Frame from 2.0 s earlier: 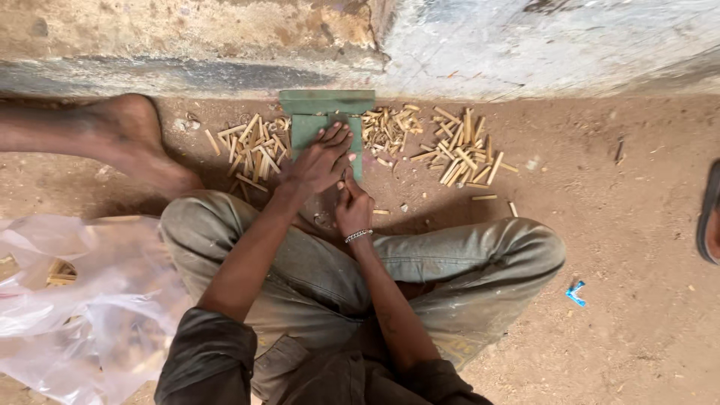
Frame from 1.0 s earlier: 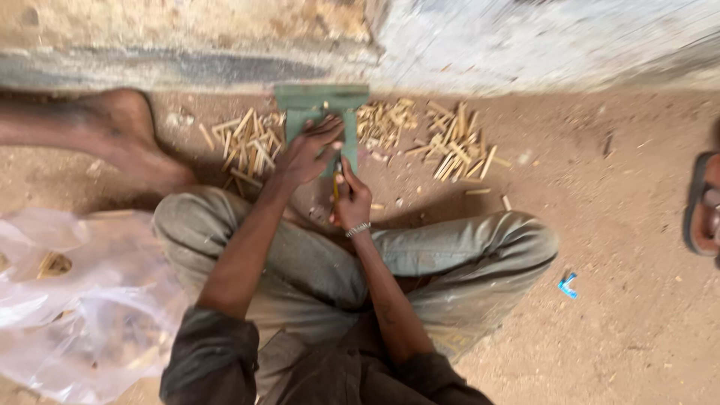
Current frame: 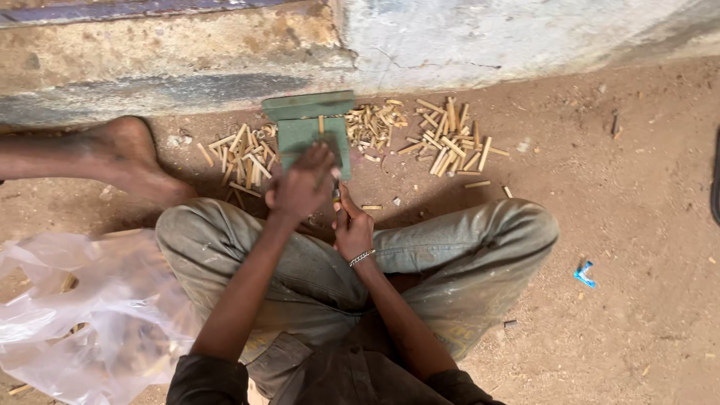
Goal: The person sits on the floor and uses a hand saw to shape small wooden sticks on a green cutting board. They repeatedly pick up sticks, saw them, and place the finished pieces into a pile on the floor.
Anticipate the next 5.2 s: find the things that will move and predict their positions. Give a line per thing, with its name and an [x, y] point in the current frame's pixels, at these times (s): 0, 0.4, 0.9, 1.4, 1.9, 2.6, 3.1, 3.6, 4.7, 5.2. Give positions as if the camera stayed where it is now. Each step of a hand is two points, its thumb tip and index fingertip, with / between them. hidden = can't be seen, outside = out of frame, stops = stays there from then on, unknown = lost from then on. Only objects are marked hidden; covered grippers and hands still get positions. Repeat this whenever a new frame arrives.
chisel with yellow-orange handle: [335, 189] [339, 194] [337, 179] [343, 187] [343, 183] [354, 178] [335, 177] [332, 177] [324, 181] [347, 173]
small wooden stick: [321, 124] [321, 124] [321, 124] [321, 124] [321, 124] [322, 121] [303, 154] [278, 180] hidden hidden
left hand: [327, 172]/[330, 153] [339, 177]/[334, 158] [337, 159]/[332, 137] [342, 170]/[336, 151] [347, 161]/[341, 144] [329, 124]/[315, 118] [301, 158]/[295, 153] [265, 185]/[272, 174] [423, 164]/[419, 159] [304, 120]/[297, 120]
right hand: [338, 204]/[341, 181] [343, 206]/[344, 182] [340, 186]/[342, 164] [345, 201]/[346, 179] [344, 192]/[346, 171] [359, 193]/[362, 170] [336, 193]/[339, 173] [333, 195]/[336, 172] [317, 195]/[324, 172] [337, 192]/[352, 167]

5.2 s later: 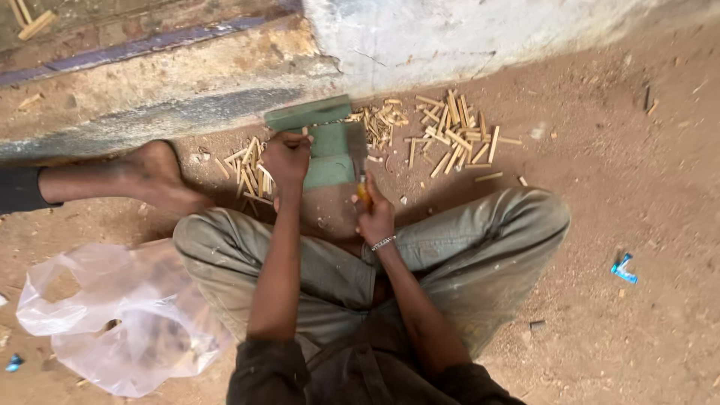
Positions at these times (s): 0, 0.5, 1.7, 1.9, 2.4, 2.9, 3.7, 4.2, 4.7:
chisel with yellow-orange handle: [360, 175] [362, 184] [357, 198] [355, 197] [351, 181] [358, 195] [370, 172] [367, 182] [340, 191]
small wooden stick: [305, 133] [325, 136] [326, 132] [326, 132] [326, 132] [326, 132] [326, 132] [287, 152] hidden
left hand: [314, 128]/[308, 129] [319, 131]/[320, 135] [357, 192]/[350, 171] [354, 192]/[350, 169] [362, 159]/[352, 135] [364, 188]/[356, 163] [320, 148]/[320, 134] [298, 164]/[289, 158] [413, 151]/[409, 139]
right hand: [351, 195]/[365, 169] [364, 211]/[372, 185] [361, 217]/[362, 193] [359, 218]/[359, 195] [350, 182]/[350, 167] [358, 212]/[362, 195] [371, 185]/[375, 163] [367, 200]/[373, 177] [341, 202]/[349, 175]

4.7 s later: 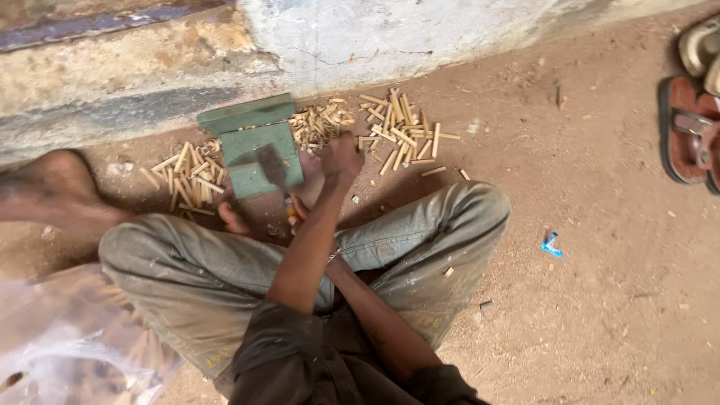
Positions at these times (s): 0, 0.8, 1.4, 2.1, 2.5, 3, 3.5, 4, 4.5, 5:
chisel with yellow-orange handle: [286, 196] [318, 187] [298, 199] [299, 179] [326, 173] [309, 190] [305, 194] [295, 178] [323, 179] [293, 200]
small wooden stick: [360, 143] [266, 129] [277, 132] [277, 132] [276, 129] [273, 133] [273, 133] [273, 131] [274, 129] hidden
left hand: [358, 151]/[353, 139] [269, 125]/[267, 117] [276, 198]/[282, 163] [279, 171]/[283, 135] [279, 129]/[276, 126] [262, 134]/[264, 129] [308, 185]/[306, 167] [302, 161]/[301, 144] [273, 135]/[270, 128] [302, 149]/[299, 128]
right hand: [287, 208]/[294, 179] [319, 207]/[324, 183] [298, 219]/[302, 196] [298, 187]/[296, 165] [327, 190]/[332, 168] [312, 211]/[316, 187] [305, 210]/[306, 198] [298, 193]/[298, 172] [328, 195]/[330, 175] [297, 208]/[292, 196]

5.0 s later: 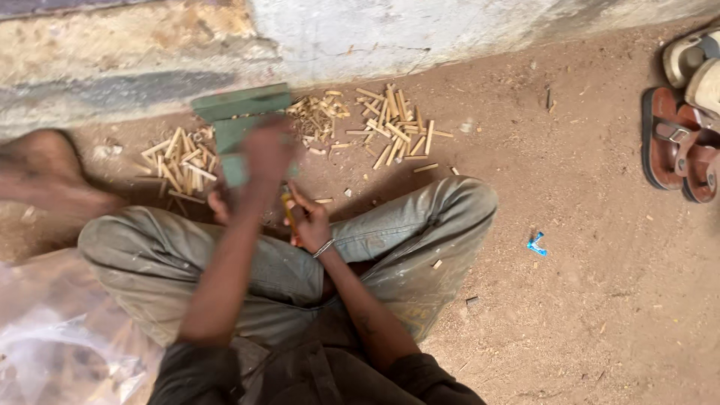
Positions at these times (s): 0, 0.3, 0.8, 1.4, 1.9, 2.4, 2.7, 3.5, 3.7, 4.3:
chisel with yellow-orange handle: [285, 191] [283, 182] [281, 182] [300, 178] [336, 163] [323, 168] [303, 180] [289, 193] [290, 191] [289, 185]
small wooden stick: hidden hidden hidden [234, 127] [278, 117] [253, 123] stops
left hand: [296, 141]/[294, 119] [338, 131]/[356, 128] [342, 129]/[350, 128] [234, 129]/[233, 119] [280, 119]/[282, 111] [261, 121]/[260, 122] [257, 114]/[259, 117] [295, 184]/[289, 161] [296, 179]/[291, 156] [290, 168]/[286, 142]
right hand: [288, 200]/[284, 188] [287, 208]/[289, 182] [287, 208]/[288, 186] [308, 193]/[305, 173] [339, 180]/[342, 159] [327, 188]/[330, 165] [310, 199]/[309, 175] [291, 211]/[294, 189] [291, 203]/[293, 181] [289, 199]/[293, 170]

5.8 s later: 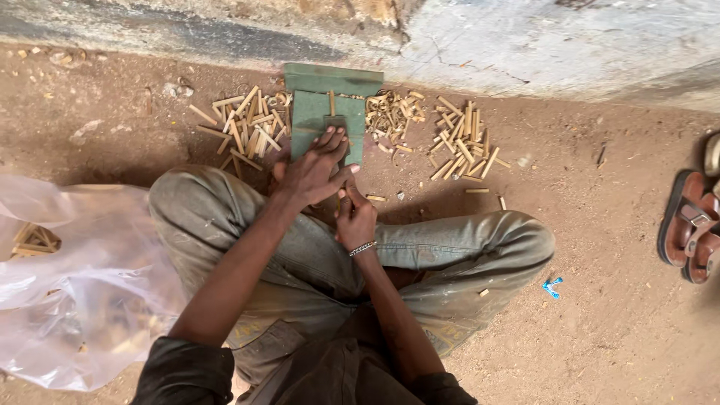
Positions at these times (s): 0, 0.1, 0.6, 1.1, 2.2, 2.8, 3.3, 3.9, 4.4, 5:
chisel with yellow-orange handle: [340, 178] [338, 171] [333, 140] [397, 209] [351, 181] [342, 141] [348, 167] [336, 143] [328, 196] [363, 204]
left hand: [348, 167]/[342, 137] [349, 170]/[344, 139] [353, 149]/[344, 122] [314, 112]/[318, 100] [337, 161]/[337, 138] [338, 135]/[337, 117] [342, 154]/[340, 129] [342, 148]/[340, 125] [330, 95]/[325, 87] [248, 89]/[224, 78]
right hand: [340, 192]/[345, 175] [340, 191]/[344, 175] [337, 170]/[335, 169] [365, 157]/[371, 134] [337, 196]/[342, 174] [336, 169]/[338, 150] [342, 190]/[347, 167] [335, 177]/[339, 154] [356, 159]/[359, 138] [335, 173]/[339, 150]

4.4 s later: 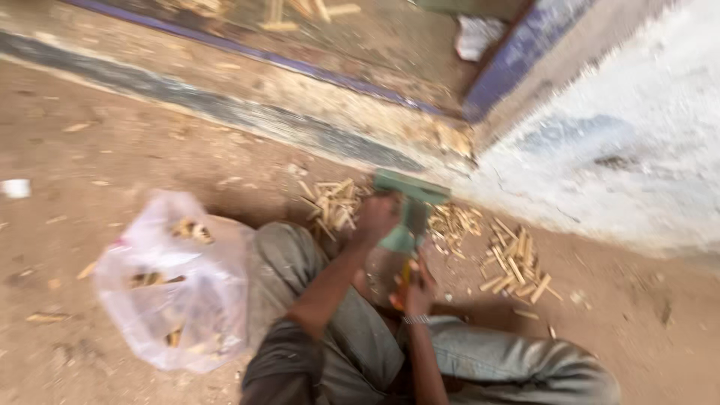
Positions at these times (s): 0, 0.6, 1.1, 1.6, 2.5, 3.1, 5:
left hand: [404, 202]/[401, 195] [344, 184]/[329, 173] [399, 303]/[401, 291] [254, 285]/[252, 273] outside outside [185, 231]/[204, 232]
right hand: [414, 257]/[419, 240] [391, 265]/[399, 247] [386, 259]/[403, 240] [398, 249]/[416, 229] [387, 297]/[399, 298] [384, 320]/[399, 329] unknown

